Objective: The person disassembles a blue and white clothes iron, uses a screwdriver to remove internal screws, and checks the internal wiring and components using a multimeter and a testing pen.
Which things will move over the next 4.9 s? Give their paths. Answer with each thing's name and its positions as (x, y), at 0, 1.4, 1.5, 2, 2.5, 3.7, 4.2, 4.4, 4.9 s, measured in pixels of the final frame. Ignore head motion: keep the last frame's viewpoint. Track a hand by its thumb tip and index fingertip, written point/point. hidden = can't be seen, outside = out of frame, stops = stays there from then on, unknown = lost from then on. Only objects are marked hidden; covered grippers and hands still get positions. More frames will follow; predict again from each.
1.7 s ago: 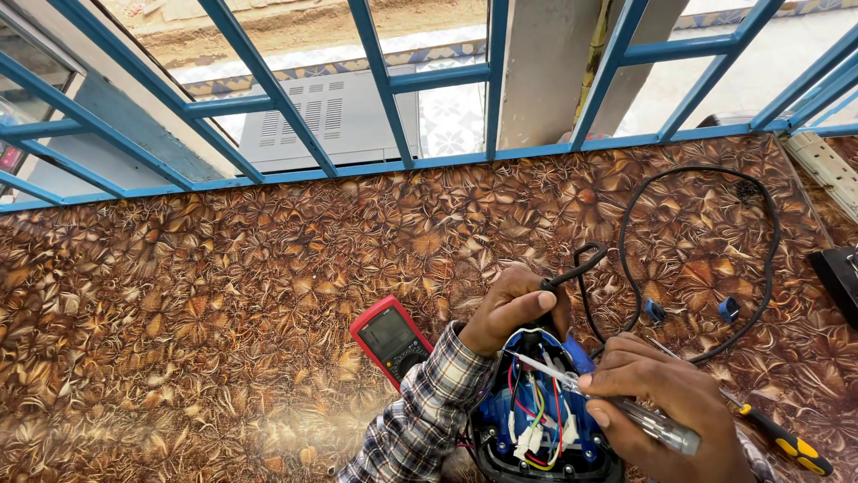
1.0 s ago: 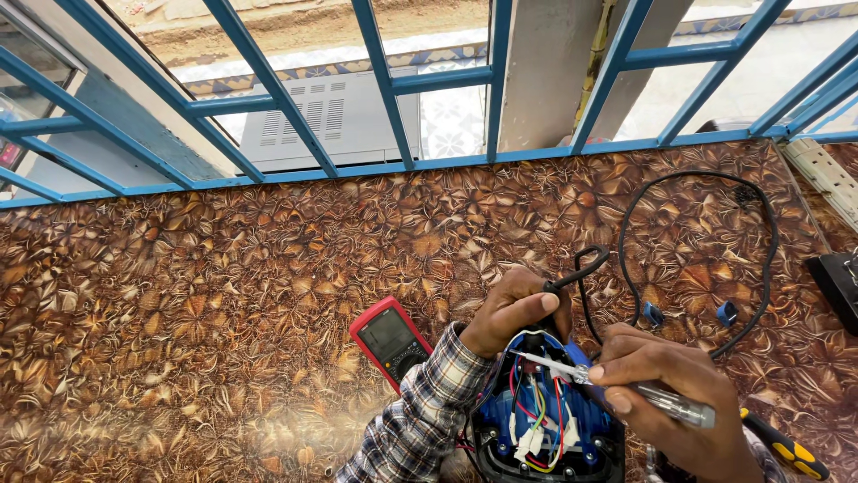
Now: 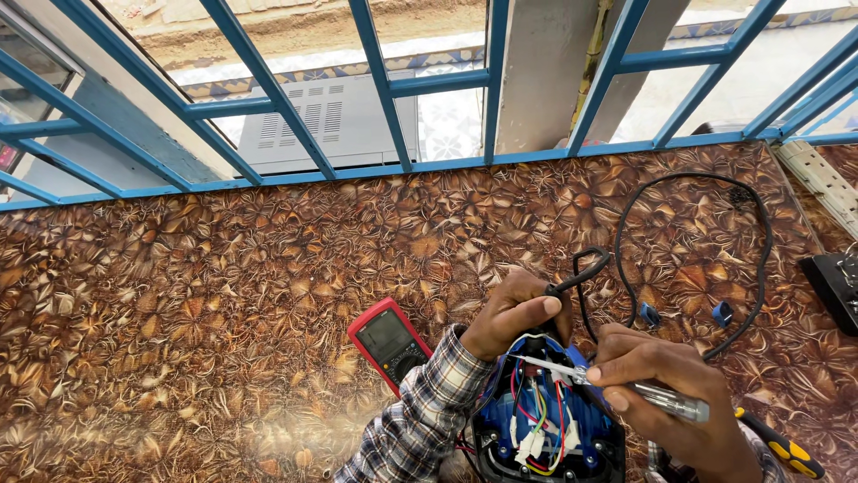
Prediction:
blue clothes iron: (543, 416) (547, 413) (550, 412) (581, 402) (586, 395) (594, 395) (588, 394) (585, 394) (580, 396)
clear-handled tester screwdriver: (613, 384) (601, 422) (601, 423) (678, 424) (669, 421) (775, 374) (760, 360) (750, 356) (727, 346)
left hand: (563, 304)/(570, 341) (563, 298)/(574, 338) (564, 294)/(576, 332) (604, 285)/(612, 320) (615, 273)/(623, 309) (614, 277)/(621, 312) (608, 275)/(617, 311) (608, 275)/(616, 308) (603, 277)/(608, 314)
right hand: (612, 395)/(590, 383) (579, 433)/(563, 419) (575, 432)/(565, 418) (654, 416)/(655, 410) (639, 402)/(646, 398) (774, 371)/(754, 354) (779, 363)/(750, 349) (776, 361)/(746, 350) (748, 343)/(728, 347)

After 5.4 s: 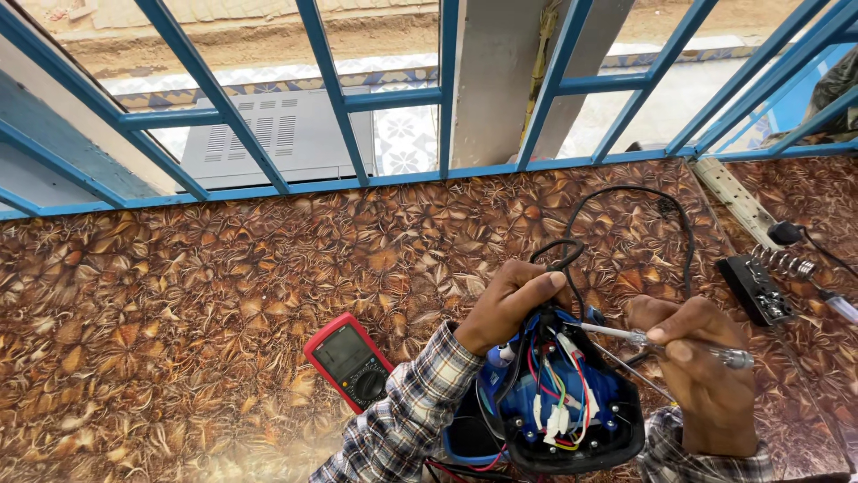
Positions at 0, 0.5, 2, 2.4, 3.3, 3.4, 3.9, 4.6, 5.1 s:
blue clothes iron: (552, 392) (566, 402) (517, 301) stops
clear-handled tester screwdriver: (660, 342) (647, 368) (612, 312) (607, 306) (608, 275) (609, 268) (591, 306) (609, 300) (604, 295)
left hand: (565, 276)/(574, 309) (576, 284)/(582, 320) (578, 229)/(551, 246) stops
right hand: (678, 353)/(660, 345) (655, 388)/(642, 369) (609, 311)/(607, 299) (601, 303)/(597, 295) (587, 266)/(588, 277) (588, 261)/(590, 272) (580, 305)/(574, 300) (602, 298)/(595, 292) (597, 292)/(587, 292)

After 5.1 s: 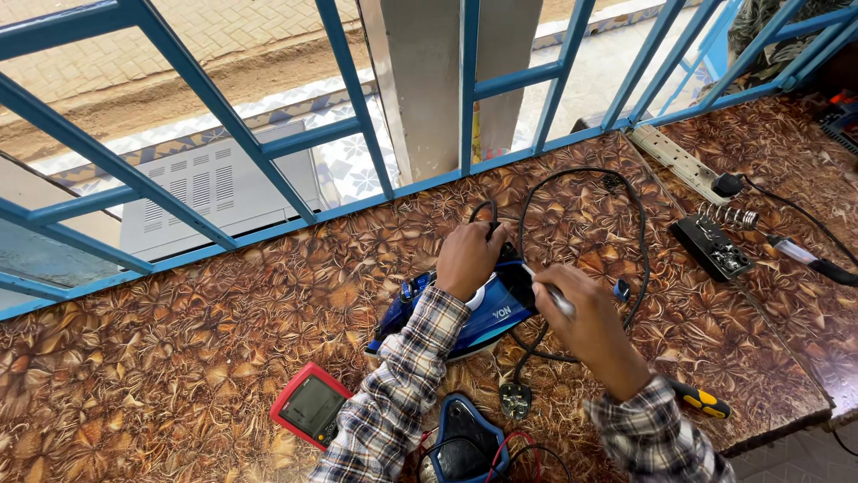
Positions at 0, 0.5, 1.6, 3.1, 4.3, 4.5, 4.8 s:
clear-handled tester screwdriver: (548, 288) (553, 270) (563, 290) (532, 317) (534, 303) (534, 313) (535, 316)
left hand: (507, 226)/(493, 251) (511, 231)/(496, 254) (510, 258)/(509, 244) (505, 256)/(501, 246) (507, 262)/(503, 253) (505, 263)/(503, 253) (496, 285)/(489, 253)
right hand: (540, 288)/(533, 288) (536, 264)/(538, 275) (562, 290)/(553, 285) (527, 317)/(522, 304) (528, 304)/(518, 298) (538, 321)/(526, 304) (535, 322)/(526, 303)

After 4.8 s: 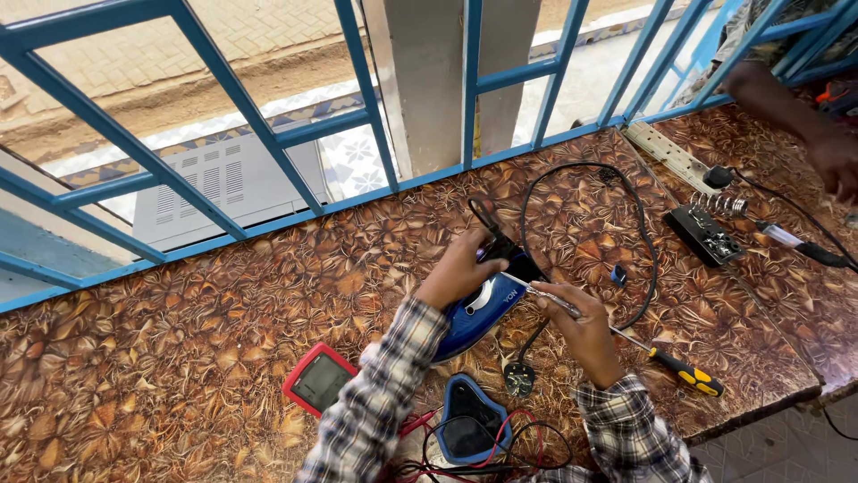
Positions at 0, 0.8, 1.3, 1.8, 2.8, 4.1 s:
blue clothes iron: (483, 301) (479, 295) (478, 299) (475, 299) (468, 296) (464, 294)
clear-handled tester screwdriver: (543, 294) (521, 242) (528, 302) (528, 310) (561, 296) (514, 238)
left hand: (504, 267)/(497, 237) (485, 283)/(475, 260) (484, 286)/(474, 263) (463, 285)/(470, 264) (433, 308)/(434, 288) (466, 339)/(445, 300)
right hand: (543, 299)/(534, 282) (505, 245)/(513, 247) (532, 302)/(524, 294) (527, 315)/(518, 297) (551, 286)/(542, 284) (490, 237)/(510, 248)

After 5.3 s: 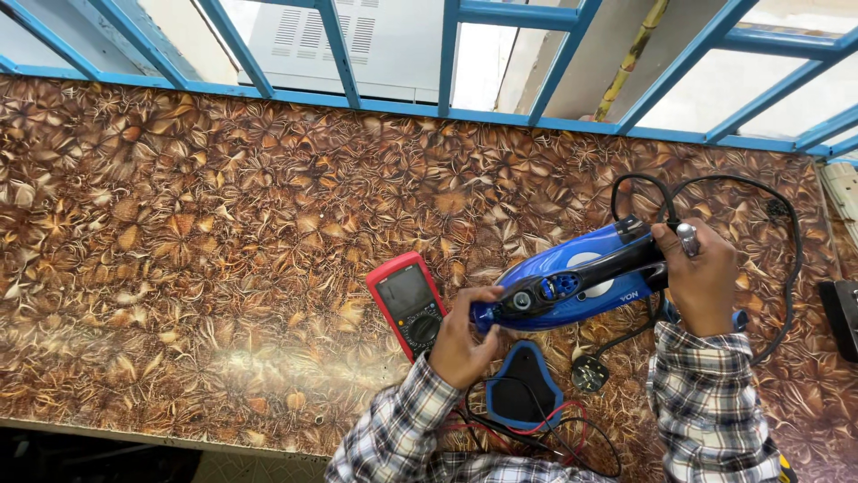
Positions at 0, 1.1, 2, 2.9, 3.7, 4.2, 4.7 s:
blue clothes iron: (574, 279) (583, 274) (585, 271) (576, 275) (567, 261) (567, 255) (570, 250)
clear-handled tester screwdriver: (686, 239) (686, 244) (690, 245) (609, 296) (587, 225) (587, 215) (607, 195)
left hand: (497, 326)/(495, 299) (552, 316)/(540, 268) (458, 313)/(470, 310) (535, 320)/(520, 279) (511, 270)/(507, 244) (512, 259)/(507, 239) (543, 246)/(543, 207)
right hand: (656, 223)/(666, 249) (656, 225)/(663, 241) (660, 223)/(663, 233) (601, 301)/(565, 263) (562, 234)/(549, 211) (559, 219)/(545, 201) (586, 201)/(567, 190)

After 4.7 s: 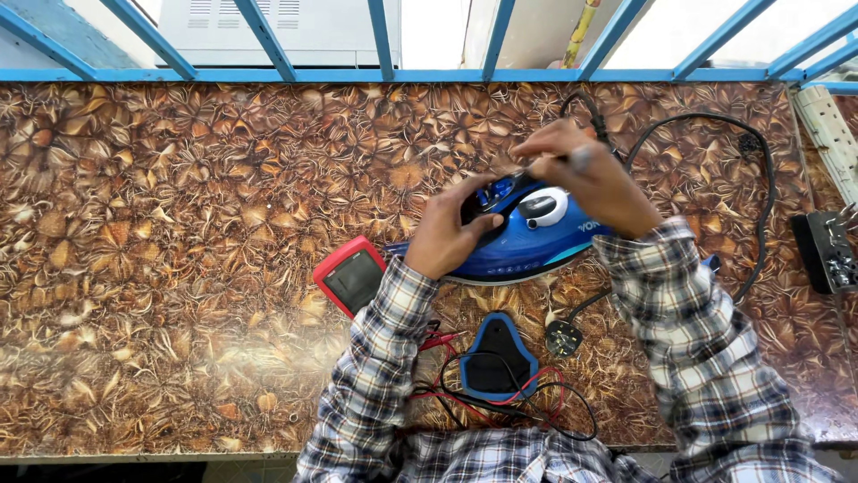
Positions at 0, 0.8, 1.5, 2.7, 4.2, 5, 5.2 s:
blue clothes iron: (530, 223) (529, 219) (537, 239) (557, 227) (560, 227) (575, 243) (576, 245)
clear-handled tester screwdriver: (560, 161) (546, 249) (650, 320) (666, 237) (668, 231) (681, 259) (679, 276)
left hand: (500, 221)/(497, 178) (495, 218)/(494, 176) (505, 253)/(517, 208) (616, 174)/(599, 167) (612, 177)/(602, 175) (619, 224)/(618, 185) (620, 223)/(621, 185)
right hand: (537, 170)/(518, 158) (528, 237)/(533, 229) (642, 320)/(636, 301) (658, 235)/(653, 220) (655, 228)/(631, 219) (677, 256)/(651, 236) (672, 270)/(653, 252)

